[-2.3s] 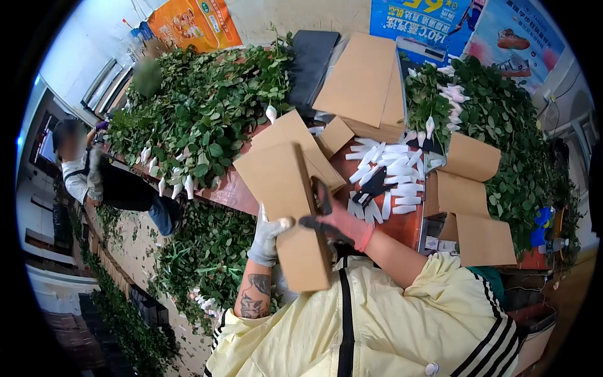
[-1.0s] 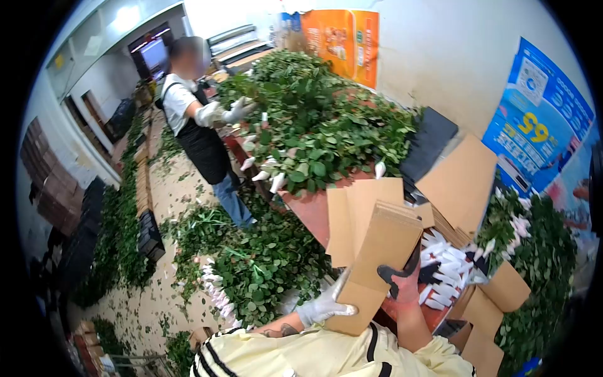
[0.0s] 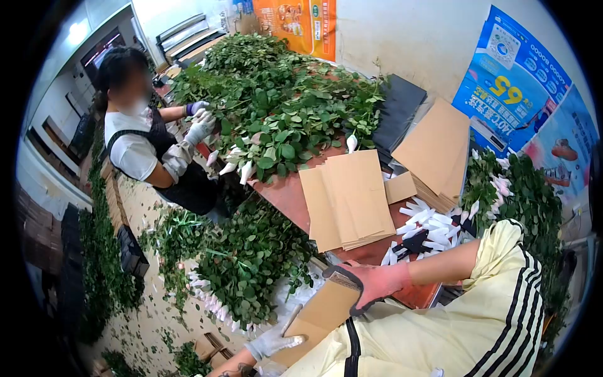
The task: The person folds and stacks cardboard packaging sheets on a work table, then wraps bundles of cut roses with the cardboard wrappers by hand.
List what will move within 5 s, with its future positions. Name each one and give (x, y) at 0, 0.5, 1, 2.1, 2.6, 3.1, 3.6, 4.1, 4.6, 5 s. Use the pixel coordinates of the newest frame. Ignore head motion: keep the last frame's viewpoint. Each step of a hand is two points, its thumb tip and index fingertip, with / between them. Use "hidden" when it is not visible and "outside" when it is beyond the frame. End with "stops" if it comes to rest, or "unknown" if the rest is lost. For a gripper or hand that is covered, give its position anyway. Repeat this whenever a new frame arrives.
stack of brown cardboard strips: (316, 319) (319, 304) (451, 126) (437, 152) stops
stack of rectangular cardboard sheets: (358, 198) (358, 198) (358, 198) (358, 198) (358, 198) (360, 198) (352, 169) (312, 206) (304, 224) (331, 252)
left hand: (305, 340)/(301, 308) (311, 322)/(316, 314) (298, 292)/(306, 294) (427, 142)/(434, 147) (322, 207)/(313, 200) (349, 207)/(342, 202) (352, 185)/(341, 170) (301, 228)/(295, 212) (291, 254)/(288, 237) (316, 268)/(305, 243)
right hand: (354, 311)/(330, 273) (342, 306)/(329, 265) (474, 121)/(461, 118) (438, 162)/(443, 150) (395, 201)/(401, 201) (377, 211)/(379, 199) (377, 188)/(380, 180) (356, 204)/(360, 186) (356, 213)/(346, 198) (350, 243)/(335, 226)

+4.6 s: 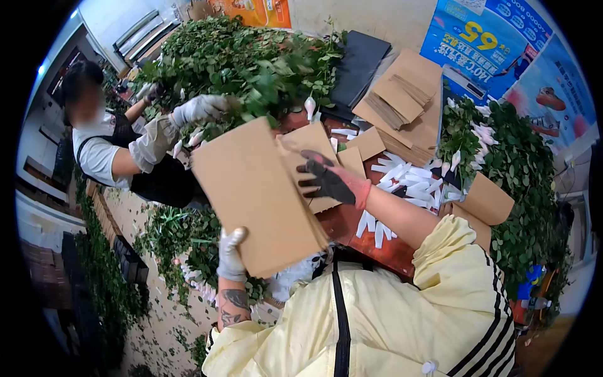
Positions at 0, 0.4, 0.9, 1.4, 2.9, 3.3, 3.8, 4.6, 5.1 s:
stack of rectangular cardboard sheets: (259, 196) (286, 223) (275, 206) (249, 181) (434, 72) (431, 60) (421, 72) (421, 66) (421, 66)
small stack of cardboard pieces: hidden hidden hidden hidden (270, 225) (289, 234) (302, 227) (338, 100) (406, 80)
left hand: (249, 231)/(247, 212) (274, 242)/(264, 216) (264, 228)/(253, 213) (269, 201)/(248, 183) (251, 213)/(253, 201) (276, 221)/(275, 210) (290, 214)/(288, 203) (325, 81)/(316, 69) (392, 104)/(374, 99)
right hand: (309, 177)/(300, 162) (303, 211)/(289, 194) (300, 215)/(294, 188) (297, 233)/(286, 193) (443, 80)/(428, 76) (440, 61)/(431, 57) (430, 70)/(422, 69) (363, 114)/(364, 76) (423, 78)/(416, 79)

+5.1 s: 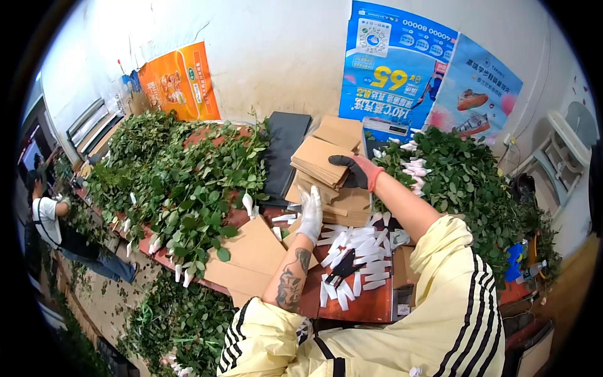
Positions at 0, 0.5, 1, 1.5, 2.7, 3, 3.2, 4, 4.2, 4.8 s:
stack of square cardboard sheets: (251, 253) (251, 253) (251, 253) (251, 253) (251, 273) (254, 277) (252, 298) (269, 311) (276, 306) (277, 298)
long cardboard strip: (236, 278) (236, 278) (236, 278) (236, 278) (230, 300) (234, 301) (252, 250) (252, 242) stops
left hand: (315, 187)/(300, 184) (326, 183)/(314, 177) (327, 178)/(308, 165) (236, 219)/(215, 205) (255, 313)/(244, 303) (261, 311)/(251, 303) (252, 323)/(240, 311) (256, 336)/(258, 327) (271, 331)/(271, 324) (272, 318)/(259, 301)
right hand: (333, 158)/(329, 159) (351, 180)/(354, 159) (342, 194)/(342, 169) (316, 227)/(323, 217) (270, 304)/(254, 278) (269, 303)/(259, 282) (281, 251)/(279, 238) (282, 285)/(278, 280) (291, 279)/(287, 270) (279, 260)/(268, 231)

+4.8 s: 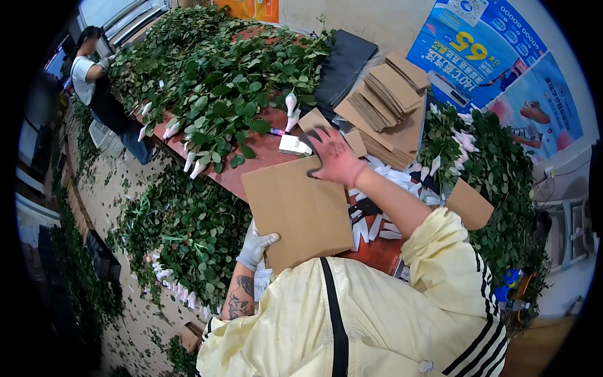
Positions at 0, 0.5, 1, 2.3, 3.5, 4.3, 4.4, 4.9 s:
stack of square cardboard sheets: (298, 212) (305, 203) (304, 198) (266, 181) (232, 174) (237, 216) (221, 220) (231, 240)
left hand: (280, 235)/(271, 211) (287, 236)/(288, 220) (291, 237)/(291, 226) (280, 202)/(266, 183) (252, 186)/(263, 174) (254, 222)/(266, 204) (259, 228)/(248, 193) (276, 247)/(254, 203)
right hand: (311, 171)/(310, 134) (315, 176)/(307, 174) (305, 180)/(289, 175) (300, 174)/(311, 153) (270, 199)/(275, 168) (260, 222)/(267, 178) (263, 222)/(261, 178) (272, 211)/(264, 199)

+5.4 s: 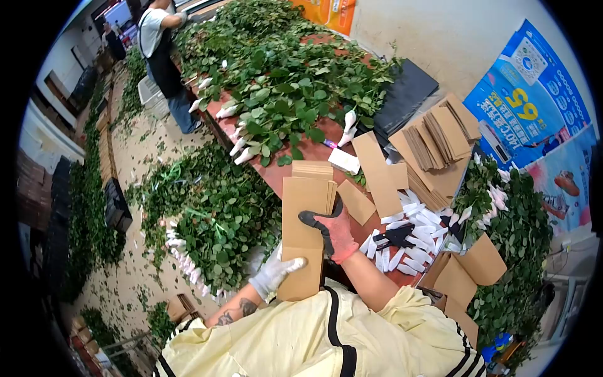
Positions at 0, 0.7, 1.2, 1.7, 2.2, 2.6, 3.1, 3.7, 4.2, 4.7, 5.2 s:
stack of square cardboard sheets: (306, 229) (313, 178) (332, 167) stops
long cardboard strip: (377, 174) (377, 174) (371, 170) (335, 214) (266, 191) (280, 179) (257, 165) (301, 158) (293, 159) stops
small cardboard piece: (399, 175) (399, 175) (399, 175) (399, 175) (399, 175) (399, 175) (378, 167) hidden hidden hidden hidden
small cardboard piece: (356, 202) (356, 202) (356, 202) (356, 202) (350, 197) (309, 173) (269, 154) (282, 156) (293, 157) stops
left hand: (304, 262)/(305, 243) (304, 162)/(302, 152) (311, 174)/(312, 167) (325, 215)/(342, 208) (275, 186)/(276, 168) (290, 175)/(287, 157) (263, 155)/(261, 136) (329, 140)/(323, 119) (433, 126)/(433, 133) (430, 119)/(428, 122) (425, 116)/(429, 131)
right hand: (306, 220)/(316, 192) (320, 180)/(333, 185) (378, 195)/(398, 187) (345, 212)/(341, 208) (353, 211)/(375, 196) (317, 190)/(322, 193) (384, 164)/(387, 163) (481, 106)/(477, 110) (452, 160)/(447, 153) (457, 148)/(444, 146) (459, 139)/(444, 134)

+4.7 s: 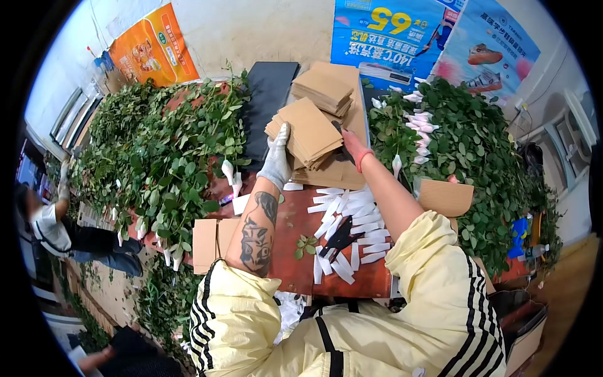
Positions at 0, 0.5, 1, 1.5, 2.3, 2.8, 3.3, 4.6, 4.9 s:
stack of brown cardboard strips: (309, 151) (306, 152) (293, 167) (283, 245) hidden hidden hidden hidden hidden
stack of rectangular cardboard sheets: (322, 89) (322, 89) (322, 89) (322, 89) (322, 89) (322, 89) (322, 89) (323, 101) (319, 102)
small stack of cardboard pieces: (307, 131) (305, 132) (294, 146) (281, 240) (281, 235) (276, 245) stops
stack of square cardboard sheets: (224, 240) (224, 240) (224, 240) (224, 240) (247, 229) (244, 214) stops
long cardboard strip: (204, 245) (204, 245) (204, 245) (204, 245) (225, 229) (224, 218) stops
small cardboard piece: (204, 242) (204, 242) (204, 242) (204, 242) (226, 224) (225, 213) stops
left hand: (284, 125)/(290, 123) (278, 126)/(297, 130) (266, 134)/(289, 137) (268, 223)/(276, 219) (236, 237)/(210, 220) (211, 219)/(193, 211) (269, 152)/(285, 148) unknown
right hand: (335, 125)/(323, 130) (326, 119)/(311, 124) (312, 137)/(295, 137) (300, 227)/(288, 228) (298, 228)/(290, 227) (323, 177)/(326, 171) (345, 28)/(343, 27) (335, 80)/(325, 91) (331, 84)/(323, 101)

